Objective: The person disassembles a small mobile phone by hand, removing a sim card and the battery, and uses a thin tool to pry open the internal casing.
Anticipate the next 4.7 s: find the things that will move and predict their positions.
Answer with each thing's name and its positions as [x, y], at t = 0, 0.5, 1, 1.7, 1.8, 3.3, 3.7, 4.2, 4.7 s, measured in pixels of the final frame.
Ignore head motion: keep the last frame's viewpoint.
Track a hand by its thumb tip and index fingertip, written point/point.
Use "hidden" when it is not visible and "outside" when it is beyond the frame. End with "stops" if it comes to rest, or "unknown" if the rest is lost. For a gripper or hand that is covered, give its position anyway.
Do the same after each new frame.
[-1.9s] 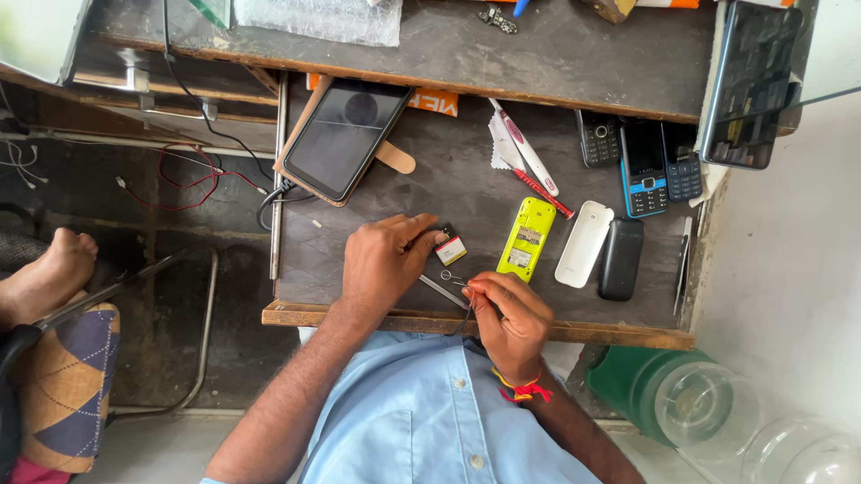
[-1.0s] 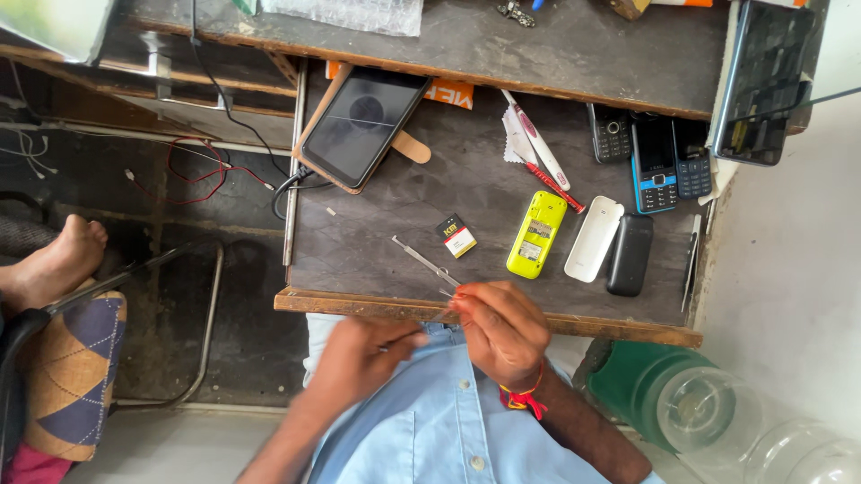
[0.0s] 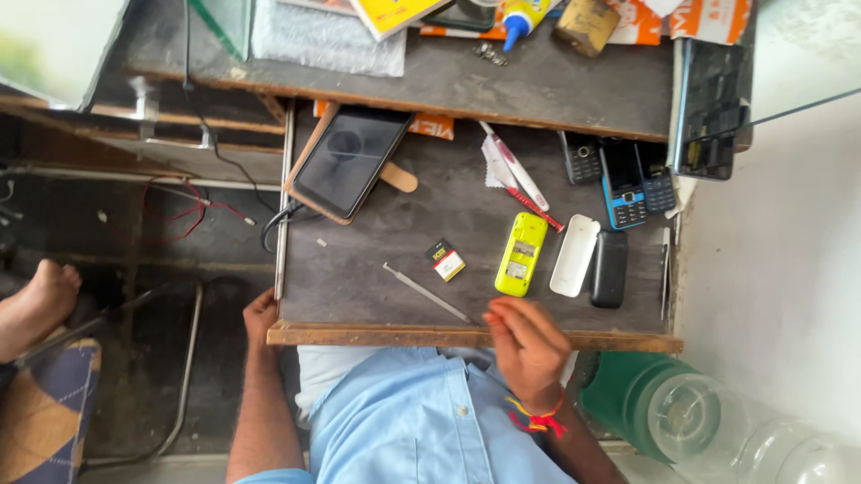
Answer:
small black and white phone battery: [445, 259] [445, 259] [445, 259] [445, 259] [445, 259] [445, 259] [445, 259] [440, 264] [482, 244]
lime-yellow mobile phone body: [521, 254] [521, 254] [524, 259] [521, 253] [522, 253] [491, 252] [469, 246] [470, 237] [470, 237]
left hand: [287, 289]/[287, 276] [297, 263]/[300, 255] [296, 274]/[307, 276] [288, 291]/[290, 273] [290, 290]/[292, 269] [278, 324]/[276, 320] [427, 312]/[408, 274] [448, 283]/[423, 213] [457, 312]/[406, 236]
right hand: [490, 312]/[497, 302] [523, 294]/[552, 263] [514, 290]/[540, 263] [510, 276]/[533, 254] [513, 276]/[535, 254] [491, 299]/[508, 264] [473, 293]/[486, 257] [488, 303]/[499, 278] [506, 250]/[493, 206]

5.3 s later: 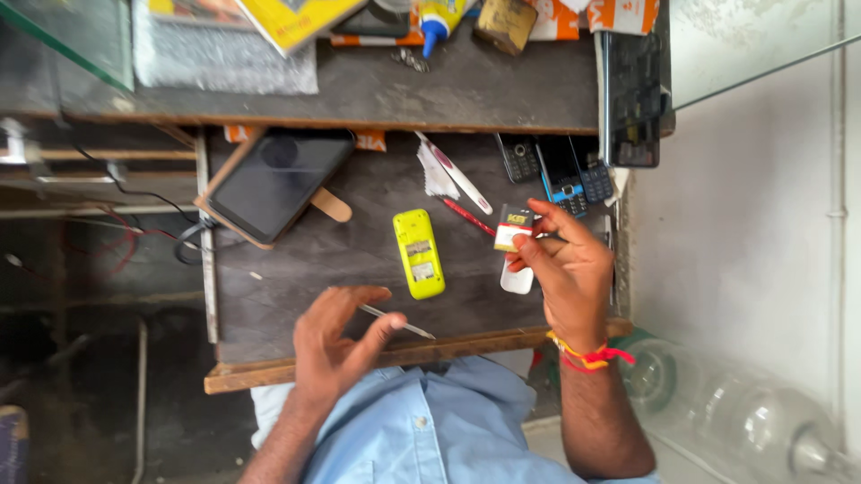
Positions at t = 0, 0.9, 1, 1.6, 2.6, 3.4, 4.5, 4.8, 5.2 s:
small black and white phone battery: [513, 230] [512, 256] hidden hidden hidden [520, 248] stops
lime-yellow mobile phone body: [418, 253] [418, 253] [418, 253] [417, 249] [400, 250] [422, 258] [421, 254] [433, 259] [433, 259]
red precision screwdriver: [468, 216] [468, 216] [468, 216] [478, 234] [454, 231] hidden hidden hidden hidden
left hand: [403, 318]/[380, 292] [397, 302]/[386, 293] [399, 306]/[383, 289] [419, 273]/[395, 205] [395, 282]/[379, 206] [418, 281]/[412, 224] [418, 281]/[410, 224] [460, 282]/[459, 216] [520, 70]/[570, 5]
right hand: [520, 239]/[529, 203] [490, 246]/[502, 221] [468, 238]/[484, 210] [485, 239]/[491, 233] [474, 217]/[467, 202] [589, 12]/outside [566, 37]/[568, 3] [560, 33]/[576, 20] [573, 29]/[579, 23]

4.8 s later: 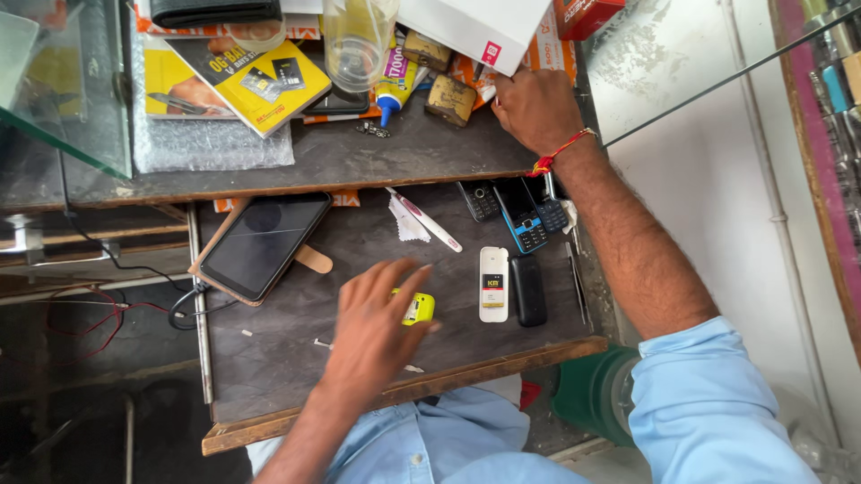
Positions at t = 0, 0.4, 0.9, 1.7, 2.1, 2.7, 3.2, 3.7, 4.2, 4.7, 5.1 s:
lime-yellow mobile phone body: [405, 307] [405, 307] [405, 307] [405, 307] [386, 310] [488, 317] [388, 316] [388, 314] [377, 314] [371, 317] [368, 318]
red precision screwdriver: hidden hidden hidden hidden [418, 323] [545, 351] [421, 332] [429, 339] [434, 313] [377, 303] [370, 304]
orange and white Mercury packet: [476, 77] [509, 82] [510, 88] [450, 283] [334, 364] [372, 318] [365, 308] [381, 307] stops
left hand: [434, 327]/[425, 266] [465, 135]/[496, 82] [456, 124]/[487, 74] [381, 291]/[404, 248] [268, 404]/[283, 350] [319, 343]/[341, 292] [330, 357]/[319, 330] [371, 333]/[359, 287] [365, 333]/[355, 268] [367, 329]/[345, 259] [363, 324]/[344, 259]
right hand: [496, 101]/[506, 90] [504, 98]/[509, 92] [518, 118]/[525, 111] [517, 305]/[523, 276] [398, 338]/[402, 296] [483, 351]/[507, 313] [396, 340]/[407, 303] [396, 342]/[411, 306] [457, 302]/[440, 312] [376, 305]/[384, 297] [368, 303]/[375, 297]

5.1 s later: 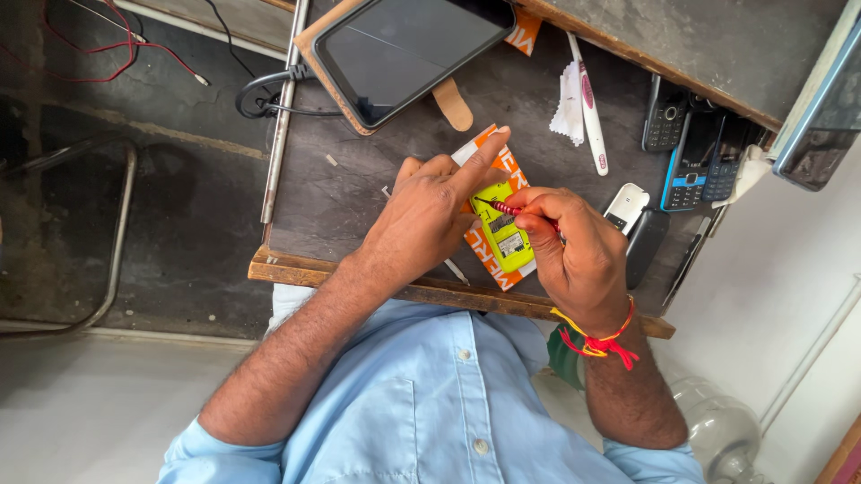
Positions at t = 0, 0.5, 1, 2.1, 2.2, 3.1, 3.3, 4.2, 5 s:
lime-yellow mobile phone body: [502, 226] [504, 228] [500, 231] [503, 230] [505, 227] [507, 226] [508, 226] [508, 224] [577, 245]
red precision screwdriver: [519, 214] [524, 205] [489, 208] [487, 208] [489, 208] [497, 200] [494, 205] [572, 214] [663, 277]
left hand: [468, 215]/[500, 130] [469, 212]/[500, 126] [476, 220]/[497, 126] [482, 205]/[507, 126] [483, 208]/[507, 126] [475, 205]/[506, 125] [474, 205]/[507, 125] [476, 227]/[504, 148] [558, 228]/[576, 222]
right hand: [518, 211]/[530, 207] [511, 206]/[552, 210] [512, 215]/[519, 205] [526, 217]/[529, 203] [523, 221]/[521, 207] [520, 224]/[521, 201] [512, 233]/[524, 211] [572, 221]/[585, 210] [670, 293]/[664, 288]

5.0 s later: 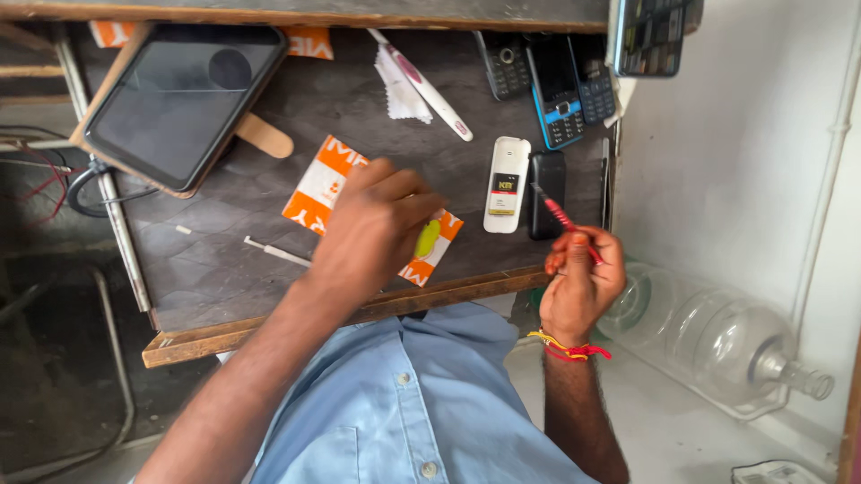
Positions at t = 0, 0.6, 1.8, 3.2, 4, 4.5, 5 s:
lime-yellow mobile phone body: [420, 234] [363, 205] [372, 227] [360, 224] stops
red precision screwdriver: [565, 222] [562, 214] [383, 211] [365, 201] [341, 190] stops
left hand: [421, 219]/[434, 207] [453, 184]/[474, 149] [344, 236]/[309, 131] [344, 231]/[311, 131] stops
right hand: [575, 235]/[572, 232] [556, 248]/[563, 230] [398, 219]/[386, 207] [389, 207]/[376, 201] [356, 182]/[352, 182] [363, 185]/[359, 187] [362, 190]/[355, 189]

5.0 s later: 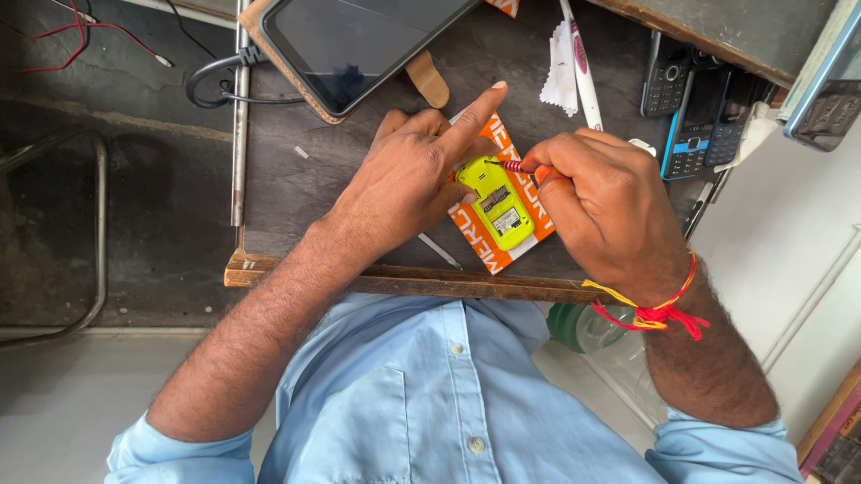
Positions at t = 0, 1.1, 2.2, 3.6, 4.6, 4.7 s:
right hand: [550, 172]/[536, 167] [553, 190]/[549, 177] [545, 179]/[558, 177] [535, 183]/[532, 158] [529, 188]/[524, 162] [532, 189]/[524, 162]

